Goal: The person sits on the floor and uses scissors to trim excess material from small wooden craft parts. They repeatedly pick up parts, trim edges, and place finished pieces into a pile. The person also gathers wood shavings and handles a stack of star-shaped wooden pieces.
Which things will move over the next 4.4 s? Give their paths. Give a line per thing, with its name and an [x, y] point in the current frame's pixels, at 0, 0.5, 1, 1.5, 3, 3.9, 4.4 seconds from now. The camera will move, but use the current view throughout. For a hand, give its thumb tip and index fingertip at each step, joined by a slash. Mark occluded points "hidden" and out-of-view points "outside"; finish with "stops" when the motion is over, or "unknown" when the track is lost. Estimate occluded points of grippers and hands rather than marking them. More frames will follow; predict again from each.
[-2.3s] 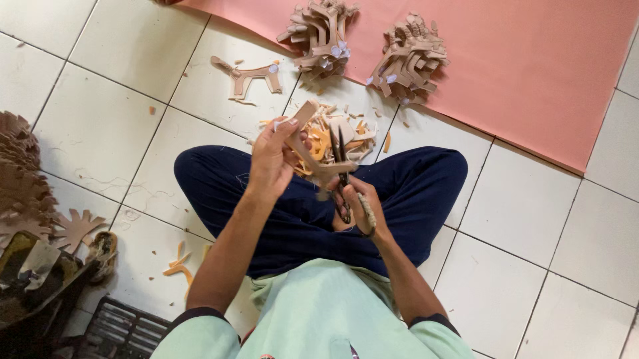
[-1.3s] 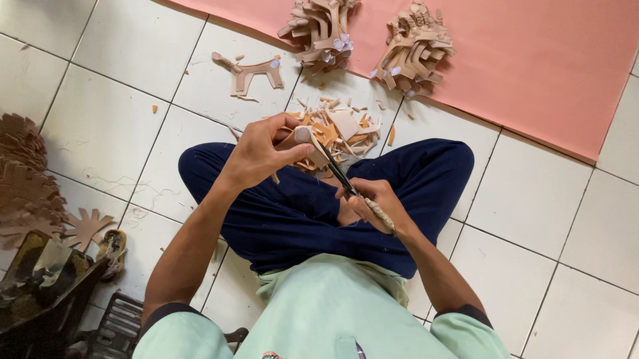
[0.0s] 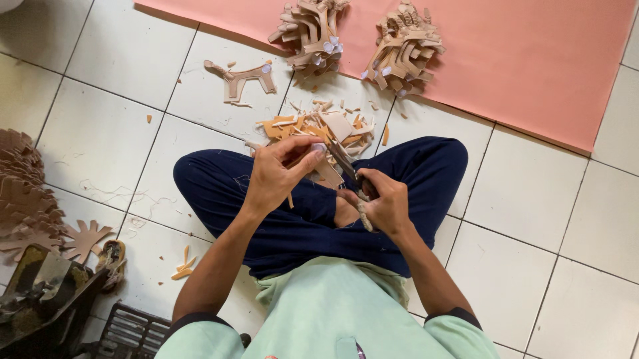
black scissors with wrapped handle: [351, 174] [351, 181] [383, 193] [398, 186] [404, 162] [367, 175] [364, 172]
tan branched craft piece with white dot: [318, 162] [311, 170] [318, 5] hidden hidden hidden hidden
tan branched craft piece with white dot: [248, 75] [248, 75] [248, 75] [240, 83] [360, 145] [338, 136] [336, 145]
left hand: [319, 154]/[320, 141] [315, 161]/[313, 147] [379, 82]/[401, 84] [266, 84]/[262, 72] [351, 146]/[352, 136] [324, 145]/[325, 134] [329, 153]/[331, 141]
right hand: [339, 193]/[359, 174] [344, 205]/[359, 187] [374, 200]/[374, 208] [392, 192]/[384, 202] [386, 170]/[383, 168] [351, 193]/[373, 174] [350, 191]/[373, 174]

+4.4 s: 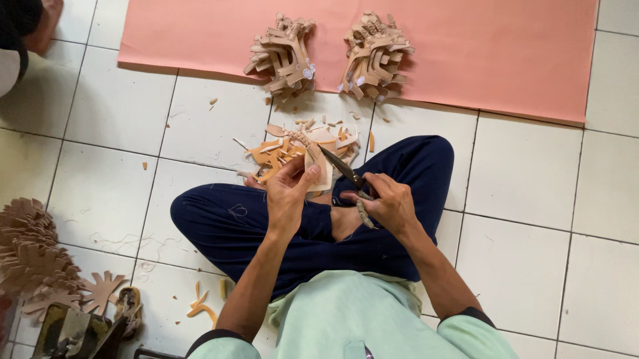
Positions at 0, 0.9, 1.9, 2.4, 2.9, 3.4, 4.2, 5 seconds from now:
black scissors with wrapped handle: [354, 178] [353, 178] [334, 194] [369, 152] [353, 167] [356, 173] [356, 177] [338, 195]
tan branched craft piece with white dot: [316, 160] [318, 142] [299, 131] [336, 177] [334, 153] [322, 174] [332, 163] [275, 159]
left hand: [315, 167]/[316, 155] [324, 170]/[326, 165] [301, 153]/[299, 153] [330, 185]/[327, 189] [329, 157]/[327, 144] [310, 156]/[308, 150] [281, 155]/[281, 144] [301, 158]/[294, 139]
right hand: [344, 200]/[364, 179] [337, 180]/[341, 166] [347, 198]/[334, 220] [341, 165]/[349, 150] [335, 162]/[346, 149] [343, 188]/[341, 180] [342, 190]/[346, 186] [339, 207]/[333, 212]

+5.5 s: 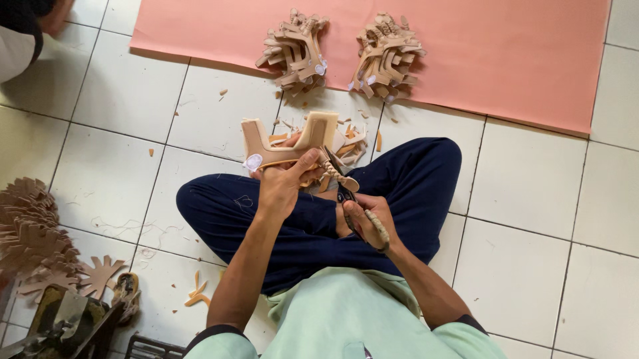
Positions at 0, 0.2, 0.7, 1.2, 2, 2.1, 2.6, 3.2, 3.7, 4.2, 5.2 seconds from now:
black scissors with wrapped handle: [343, 191] [345, 194] [351, 181] [349, 185] [344, 199] [344, 200] [345, 199] [344, 203] [345, 190] [341, 195] [349, 193]
tan branched craft piece with white dot: [285, 154] [283, 152] [309, 168] [285, 135] [317, 129] [316, 131] [316, 132] [305, 136] [322, 146] [318, 154] [340, 169]
left hand: [310, 153]/[307, 134] [305, 148]/[302, 134] [326, 163]/[329, 155] [310, 158]/[318, 159] [309, 166]/[307, 135] [310, 167]/[309, 135] [309, 163]/[311, 138] [304, 162]/[306, 138] [326, 172]/[315, 141] [310, 147]/[313, 137] [323, 162]/[320, 156]
right hand: [346, 202]/[346, 216] [342, 206]/[337, 205] [353, 191]/[345, 203] [354, 200]/[342, 204] [345, 213]/[339, 213] [345, 214]/[340, 214] [343, 212]/[343, 221] [348, 216]/[340, 222] [347, 195]/[335, 205] [345, 206]/[337, 213] [350, 194]/[348, 210]

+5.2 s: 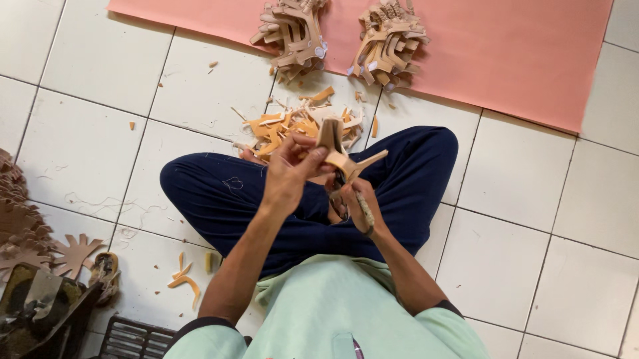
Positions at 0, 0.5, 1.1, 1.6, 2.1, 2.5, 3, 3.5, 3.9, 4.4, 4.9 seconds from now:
black scissors with wrapped handle: [342, 182] [344, 170] [343, 172] [343, 187] [343, 187] [346, 192] [362, 171] [375, 161] [368, 152] [351, 82] [455, 106]
tan branched craft piece with white dot: [336, 158] [337, 155] [296, 160] [301, 150] [305, 153] [318, 160] [322, 156] outside hidden hidden hidden
left hand: [319, 150]/[316, 143] [317, 147]/[320, 142] [298, 136]/[298, 135] [306, 151]/[296, 136] [309, 156]/[303, 144] [312, 155]/[308, 151] [321, 152]/[320, 139] [321, 45]/[328, 38] [246, 97]/[235, 84] [229, 93]/[208, 69] [282, 126]/[279, 114]
right hand: [344, 184]/[340, 199] [346, 181]/[334, 191] [346, 188]/[334, 191] [345, 203]/[338, 198] [344, 205]/[349, 211] [349, 204]/[337, 207] [356, 177]/[353, 190] [368, 171]/[361, 185] [360, 166]/[355, 181] [346, 107]/[359, 88] [452, 136]/[467, 118]

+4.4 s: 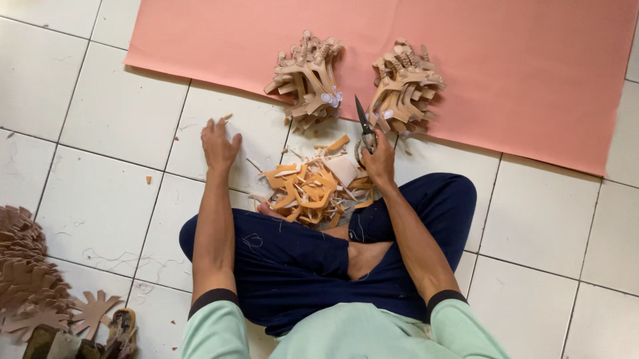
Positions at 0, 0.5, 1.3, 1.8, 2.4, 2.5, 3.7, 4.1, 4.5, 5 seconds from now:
black scissors with wrapped handle: [366, 130] [478, 160] [460, 164] stops
heap of orange and cream shavings: [313, 186] [313, 186] [315, 191] [313, 181] [309, 183] [310, 180] [303, 161] [355, 143] [349, 143] [349, 121]
left hand: [242, 132]/[221, 110] [295, 164]/[291, 152] [296, 182]/[300, 164] [299, 134]/[287, 105] [293, 150]/[298, 142] [271, 148]/[272, 141] [302, 166]/[299, 169] [153, 197]/[132, 195] [229, 241]/[211, 223] [98, 217]/[60, 211]
right hand: [359, 144]/[372, 125] [471, 174]/[486, 156] [314, 197]/[336, 151] [308, 191]/[304, 156] [307, 211]/[306, 157] [322, 191]/[335, 146] [305, 148]/[305, 147] [354, 122]/[351, 108] [352, 126]/[347, 113] [358, 100]/[343, 102]

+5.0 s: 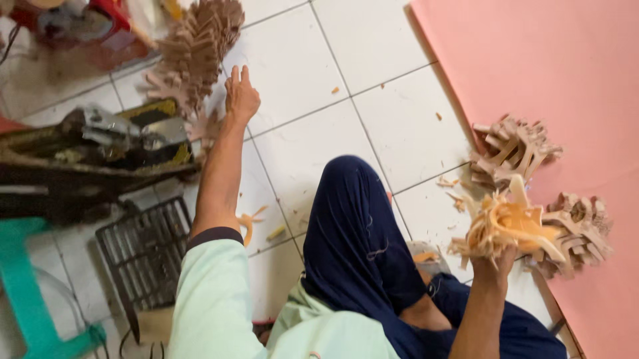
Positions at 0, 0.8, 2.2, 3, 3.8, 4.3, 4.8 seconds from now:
heap of orange and cream shavings: [504, 225] [281, 156] [261, 214] stops
small clump of orange shavings: [454, 195] [454, 195] [454, 195] [454, 195] [398, 138] hidden hidden
left hand: [256, 83]/[244, 53] [283, 184]/[288, 179] [415, 207]/[421, 189] [407, 257]/[405, 256] [378, 116]/[370, 84] [318, 161]/[325, 138] [317, 159]/[300, 141]
right hand: [515, 216]/[500, 204] [279, 144]/[272, 141] [452, 219]/[500, 236] [462, 227]/[456, 225] [374, 139]/[429, 108] [336, 138]/[322, 137] [317, 203]/[302, 164]

